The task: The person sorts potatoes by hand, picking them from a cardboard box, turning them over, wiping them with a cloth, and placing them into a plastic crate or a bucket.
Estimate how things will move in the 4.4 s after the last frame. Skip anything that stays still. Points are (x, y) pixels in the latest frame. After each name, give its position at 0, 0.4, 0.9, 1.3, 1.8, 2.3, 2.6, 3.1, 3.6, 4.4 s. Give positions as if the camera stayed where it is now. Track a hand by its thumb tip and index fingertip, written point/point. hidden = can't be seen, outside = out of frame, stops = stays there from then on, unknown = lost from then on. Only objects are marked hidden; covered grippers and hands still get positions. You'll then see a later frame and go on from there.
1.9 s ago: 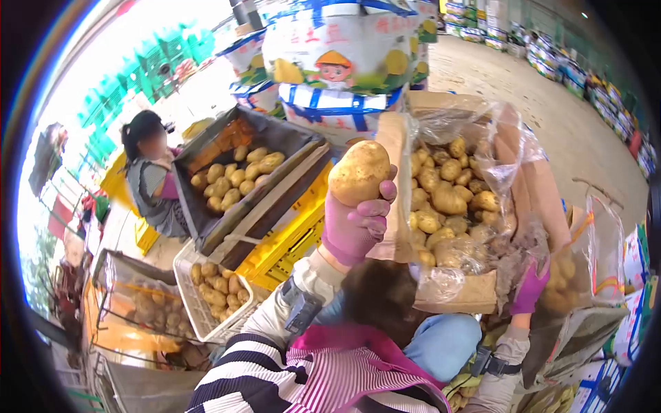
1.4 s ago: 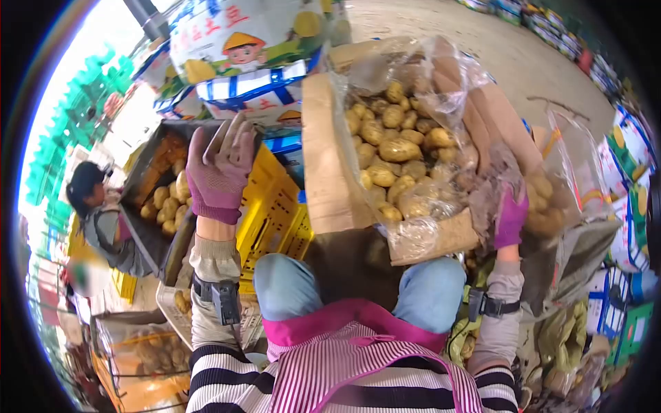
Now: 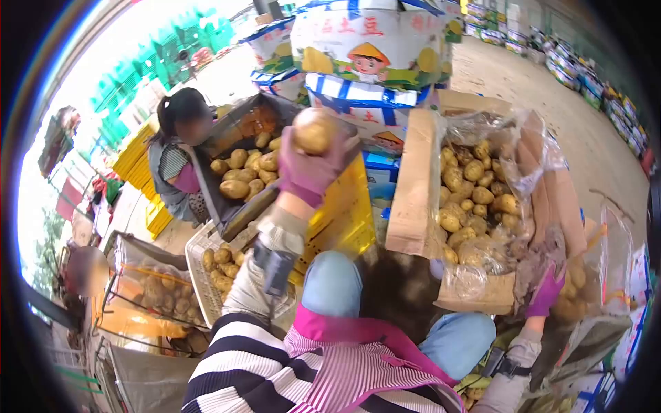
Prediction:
oblong yellow potato: hidden (524, 206) (522, 192) (454, 161) hidden hidden hidden hidden hidden hidden
large plump potato: hidden hidden hidden hidden hidden hidden hidden (470, 164) (293, 114) hidden
left hand: (307, 126)/(324, 117) (506, 168)/(505, 165) (516, 199)/(512, 191) (419, 138)/(453, 161) (466, 140)/(472, 134) (444, 178)/(444, 168) (442, 176)/(443, 166) (453, 140)/(488, 159) (292, 98)/(334, 95) (456, 180)/(464, 174)

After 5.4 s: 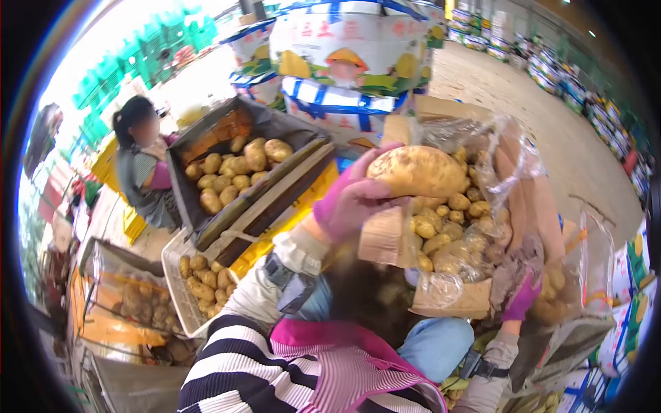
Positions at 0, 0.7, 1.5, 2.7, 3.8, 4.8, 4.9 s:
gray-brown wiping cloth: (515, 271) (516, 270) (520, 268) (520, 271) (511, 284) (506, 276) (502, 281)
long potato: (416, 171) (234, 142) (234, 142) (234, 142) hidden hidden hidden
left hand: (388, 193)/(398, 152) (462, 161)/(459, 156) (417, 209)/(418, 200) (378, 193)/(407, 194) (251, 128)/(277, 119) (476, 192)/(480, 203) (474, 170)/(490, 197)
right hand: (529, 271)/(540, 268) (526, 273)/(536, 267) (526, 274)/(535, 263) (521, 263)/(537, 249) (553, 265)/(560, 260) (524, 265)/(535, 254) (524, 265)/(535, 254)

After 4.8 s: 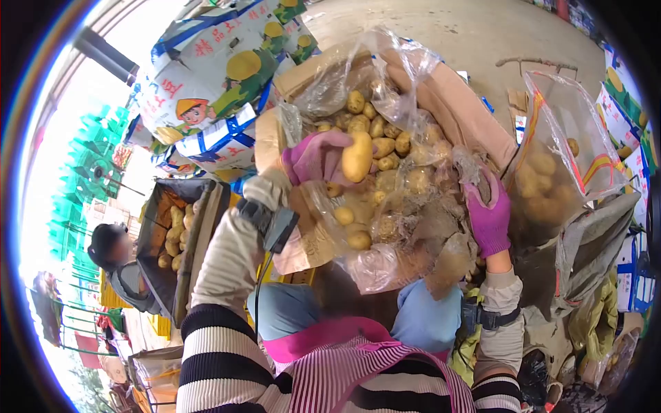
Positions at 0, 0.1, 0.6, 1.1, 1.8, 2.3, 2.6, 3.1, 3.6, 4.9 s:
gray-brown wiping cloth: (451, 212) (452, 217) (454, 217) (451, 220) (436, 221) (438, 218) (446, 220) hidden hidden (438, 225)
smooth yellow potato: (356, 156) (323, 155) (150, 216) hidden hidden hidden hidden hidden hidden hidden
pair of round potatoes: hidden hidden hidden hidden (342, 194) (333, 178) (323, 159) hidden hidden hidden
left hand: (343, 147)/(370, 150) (306, 137)/(356, 144) (148, 214)/(159, 189) (367, 207)/(356, 199) (334, 205)/(352, 194) (334, 194)/(335, 183) (335, 141)/(343, 136) unknown

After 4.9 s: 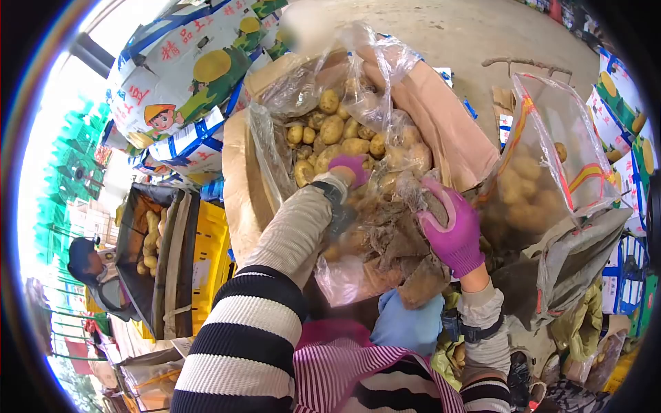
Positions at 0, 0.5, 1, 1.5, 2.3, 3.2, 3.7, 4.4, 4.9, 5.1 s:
gray-brown wiping cloth: (411, 232) (403, 229) (407, 229) (408, 233) (450, 159) (404, 217) stops
handful of small potatoes: hidden (355, 164) (359, 165) (357, 165) (326, 159) (468, 278) hidden hidden hidden hidden
left hand: (368, 176)/(364, 156) (361, 171)/(358, 152) (366, 171)/(359, 155) (365, 175)/(354, 156) (315, 132)/(339, 146) (343, 284)/(338, 248) (348, 290)/(346, 266) (272, 254)/(262, 238) (256, 239)/(246, 225) (249, 241)/(241, 223)
right hand: (423, 216)/(426, 184) (424, 216)/(427, 181) (422, 214)/(423, 179) (425, 215)/(430, 180) (448, 178)/(478, 127) (479, 272)/(488, 258) (387, 231)/(379, 205) (302, 175)/(302, 150) (288, 131)/(292, 125) (293, 109)/(292, 105)

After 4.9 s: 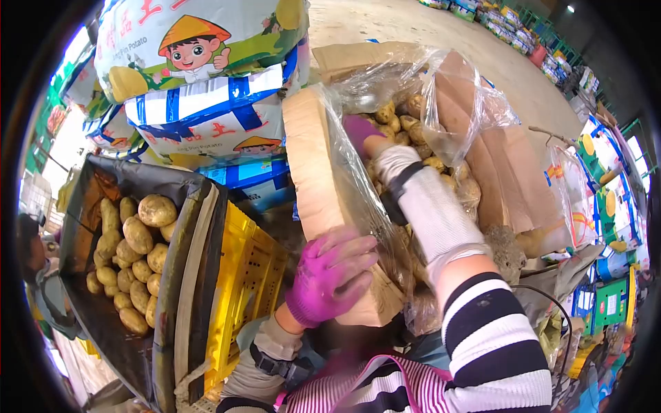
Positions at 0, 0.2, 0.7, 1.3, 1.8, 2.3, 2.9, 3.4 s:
small speckled potato: hidden (383, 114) (319, 250) (322, 273) (338, 278) (331, 278) (322, 286) (317, 280)
small oval potato: hidden hidden hidden hidden (333, 224) (328, 231) (292, 235) (296, 232)
left hand: (365, 274)/(373, 257) (358, 277)/(370, 255) (293, 238)/(306, 204) (315, 254)/(331, 221) (306, 227)/(345, 204) (294, 229)/(342, 210) (250, 244)/(316, 207) (251, 232)/(316, 201)
right hand: (342, 130)/(342, 124) (381, 111)/(369, 104) (358, 132)/(357, 126) (361, 140)/(354, 126) (398, 141)/(392, 128) (372, 148)/(376, 149) (369, 179)/(341, 155) (372, 156)/(376, 150)

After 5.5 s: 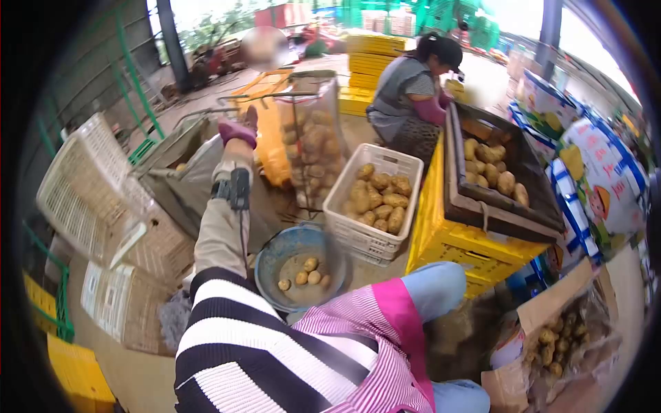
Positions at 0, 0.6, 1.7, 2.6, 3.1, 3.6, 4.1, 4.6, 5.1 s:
gray-brown wiping cloth: hidden (533, 406) (524, 412) (524, 412) (524, 412) (524, 412) (526, 397) outside (528, 399)
large blemished potato: hidden hidden (585, 320) (554, 334) (547, 329) hidden hidden hidden hidden

